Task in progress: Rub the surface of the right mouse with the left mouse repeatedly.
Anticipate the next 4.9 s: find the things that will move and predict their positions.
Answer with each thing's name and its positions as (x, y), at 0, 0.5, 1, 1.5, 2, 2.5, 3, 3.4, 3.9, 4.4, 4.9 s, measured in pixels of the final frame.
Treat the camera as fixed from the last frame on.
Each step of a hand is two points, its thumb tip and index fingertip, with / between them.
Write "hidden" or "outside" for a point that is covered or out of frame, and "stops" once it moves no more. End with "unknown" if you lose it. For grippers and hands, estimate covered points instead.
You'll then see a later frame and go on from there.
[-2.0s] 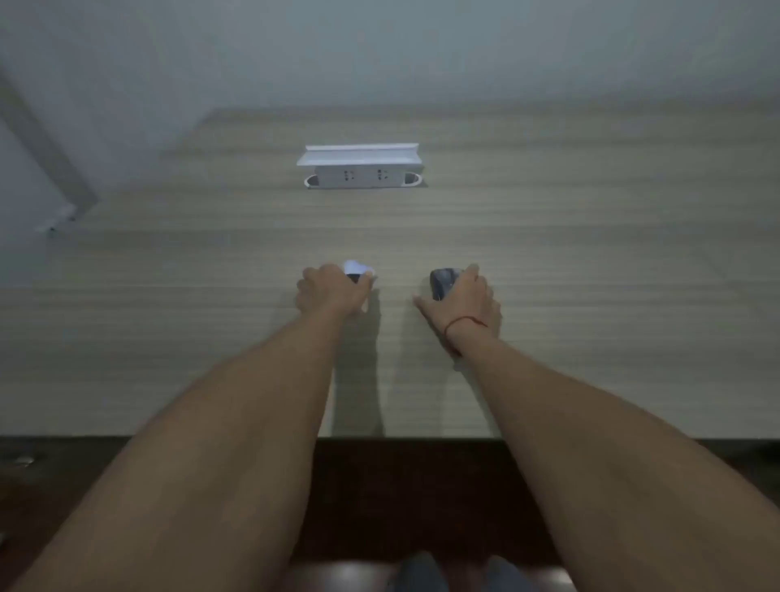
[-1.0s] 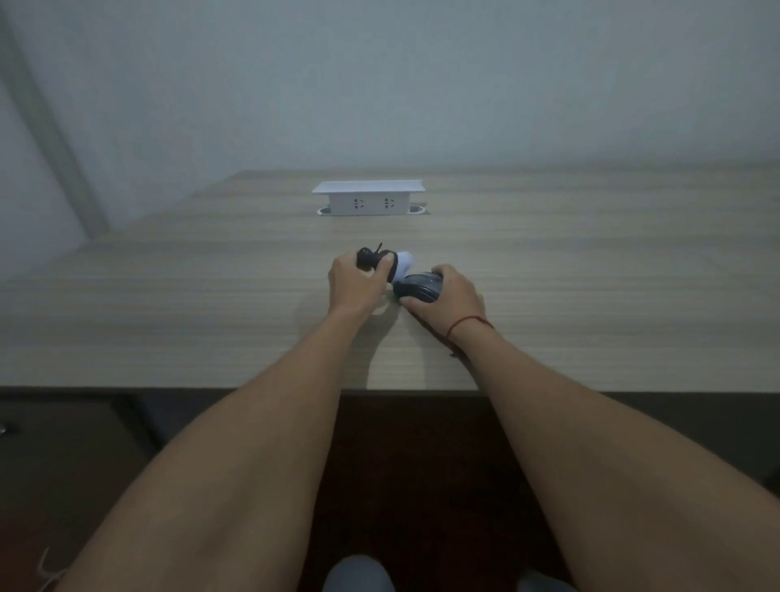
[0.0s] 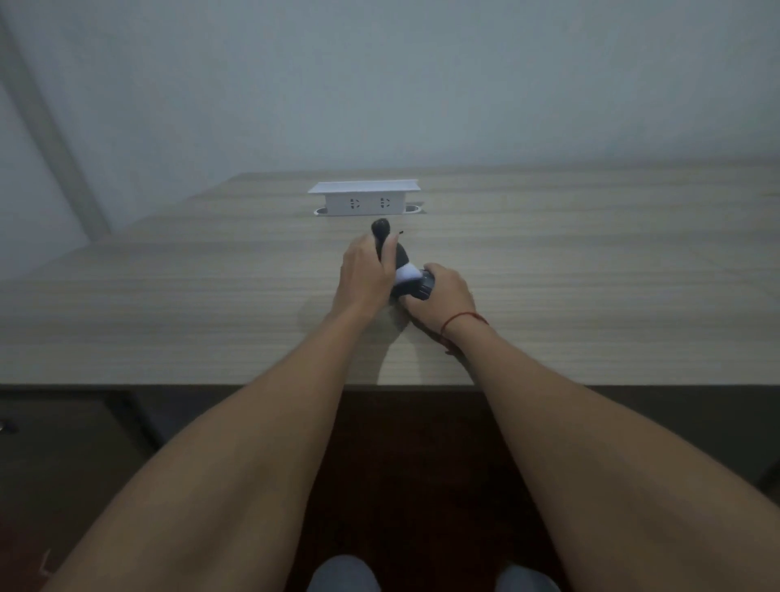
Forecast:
black-handled brush with white bristles: (400, 256) (373, 266) (402, 259) (398, 254) (382, 272) (392, 263) (376, 264) (384, 252) (378, 260) (387, 257) (385, 260)
left hand: (391, 235)/(384, 250) (376, 253)/(365, 262) (396, 244)/(394, 256) (403, 243)/(395, 254) (385, 267)/(377, 270) (387, 250)/(375, 256) (376, 254)/(365, 258) (382, 246)/(371, 251) (374, 255)/(365, 261) (385, 250)/(375, 259) (381, 249)/(369, 257)
right hand: (399, 298)/(414, 284) (401, 303)/(427, 266) (404, 301)/(432, 262) (403, 300)/(437, 263) (402, 303)/(439, 260) (397, 301)/(432, 264) (399, 274)/(455, 261) (402, 282)/(451, 247) (412, 280)/(437, 255) (425, 278)/(440, 253) (391, 297)/(440, 253)

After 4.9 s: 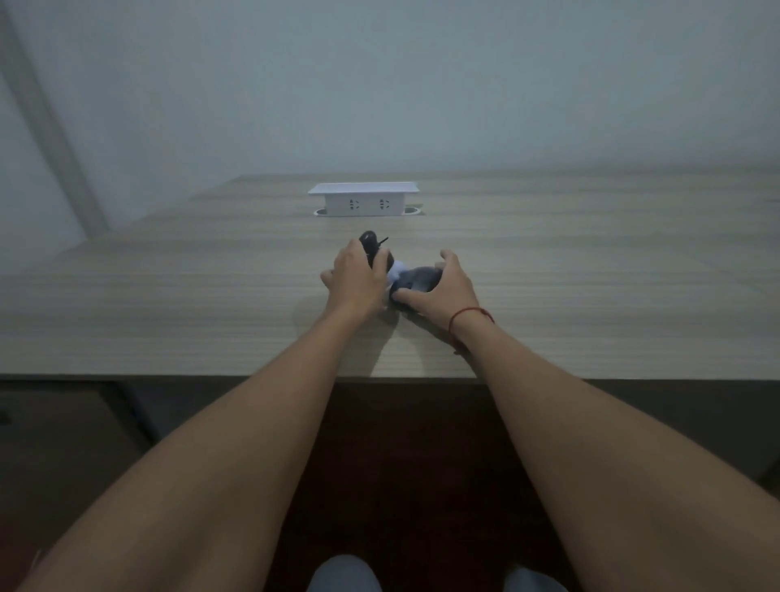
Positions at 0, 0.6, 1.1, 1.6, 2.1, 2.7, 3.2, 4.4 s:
black-handled brush with white bristles: (383, 256) (388, 259) (386, 257) (386, 273) (395, 259) (380, 270) (385, 271) (395, 288)
dark gray computer mouse: (417, 282) (416, 283) (421, 282) (422, 284) (419, 284) (411, 298) (422, 295) (426, 290)
left hand: (379, 245)/(367, 253) (387, 247)/(372, 254) (384, 245)/(379, 257) (390, 262)/(380, 269) (392, 243)/(382, 255) (379, 257)/(372, 271) (388, 259)/(377, 276) (397, 274)/(391, 286)
right hand: (388, 293)/(438, 250) (386, 292)/(428, 257) (389, 291)/(442, 254) (398, 294)/(445, 255) (391, 298)/(435, 251) (416, 271)/(435, 253) (429, 264)/(429, 260) (429, 267)/(451, 253)

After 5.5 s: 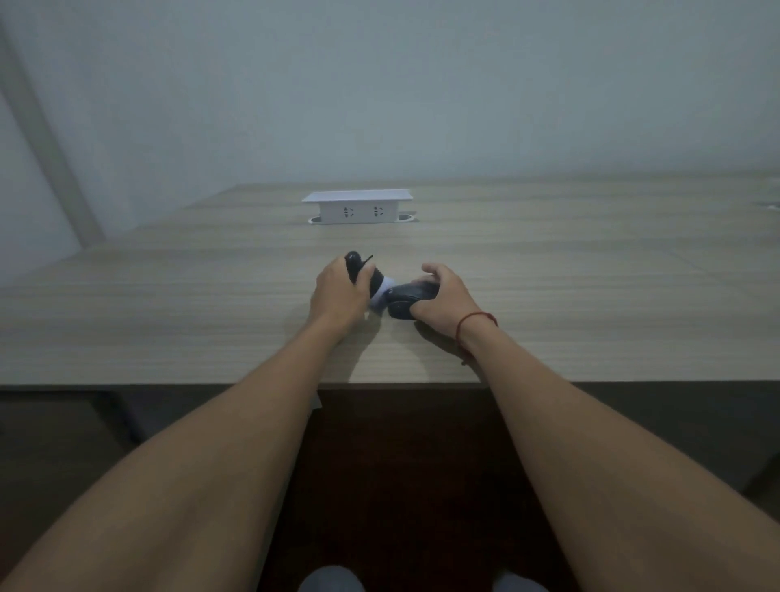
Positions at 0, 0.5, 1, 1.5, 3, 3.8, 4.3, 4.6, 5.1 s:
black-handled brush with white bristles: (372, 280) (377, 273) (376, 255) (388, 264) (379, 271) (396, 266) (407, 261) (387, 268) (410, 261)
left hand: (368, 260)/(356, 268) (377, 253)/(368, 264) (376, 238)/(367, 255) (395, 250)/(382, 252) (382, 254)/(372, 263) (402, 253)/(392, 256) (411, 245)/(401, 252) (394, 255)/(382, 261) (413, 245)/(404, 247)
right hand: (412, 311)/(423, 265) (397, 281)/(431, 264) (394, 290)/(422, 266) (389, 288)/(419, 273) (390, 293)/(421, 277) (392, 299)/(436, 258) stops

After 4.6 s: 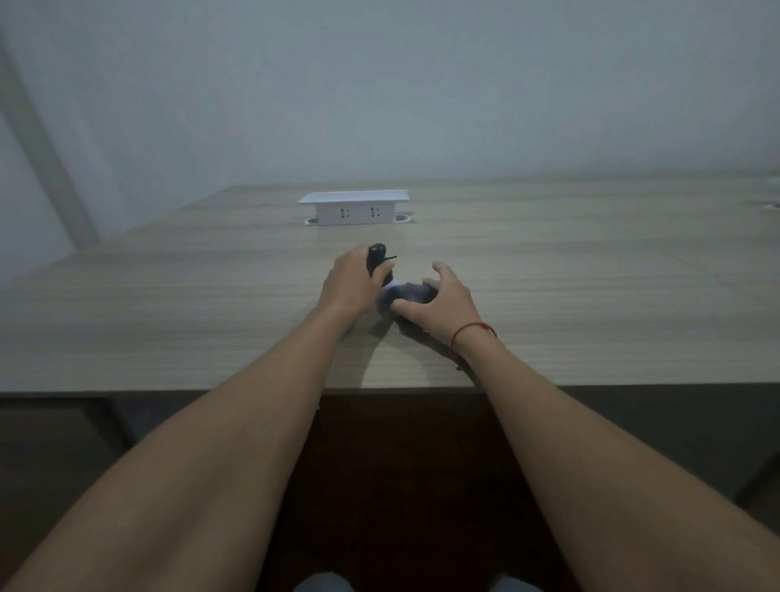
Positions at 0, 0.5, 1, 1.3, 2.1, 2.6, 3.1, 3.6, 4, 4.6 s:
black-handled brush with white bristles: (384, 271) (407, 264) (378, 276) (375, 288) (379, 287) (376, 304) (380, 286) (379, 272) (380, 266) (372, 267)
left hand: (391, 258)/(379, 263) (410, 248)/(401, 250) (382, 260)/(366, 271) (378, 268)/(370, 281) (379, 270)/(372, 280) (382, 288)/(370, 300) (380, 272)/(374, 284) (378, 253)/(366, 261) (383, 248)/(367, 253) (376, 251)/(363, 262)
right hand: (390, 304)/(432, 261) (391, 302)/(432, 261) (388, 296)/(414, 275) (391, 290)/(416, 277) (419, 281)/(414, 303) (421, 280)/(415, 301) (417, 273)/(424, 280) (395, 307)/(431, 260) (388, 310)/(422, 267) (385, 307)/(420, 275)

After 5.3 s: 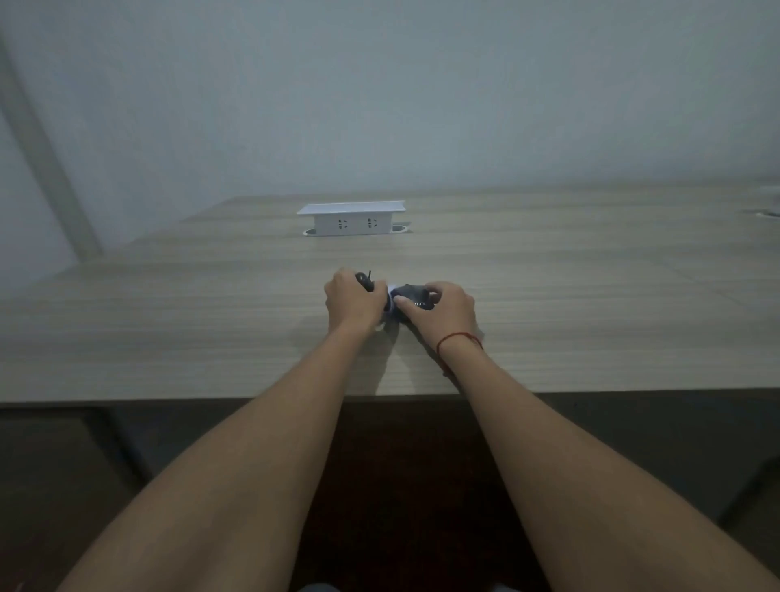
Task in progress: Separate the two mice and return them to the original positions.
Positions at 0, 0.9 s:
black-handled brush with white bristles: (377, 294) (368, 309)
left hand: (379, 279)/(366, 288) (383, 313)/(368, 290)
right hand: (397, 297)/(418, 293) (410, 305)/(433, 279)

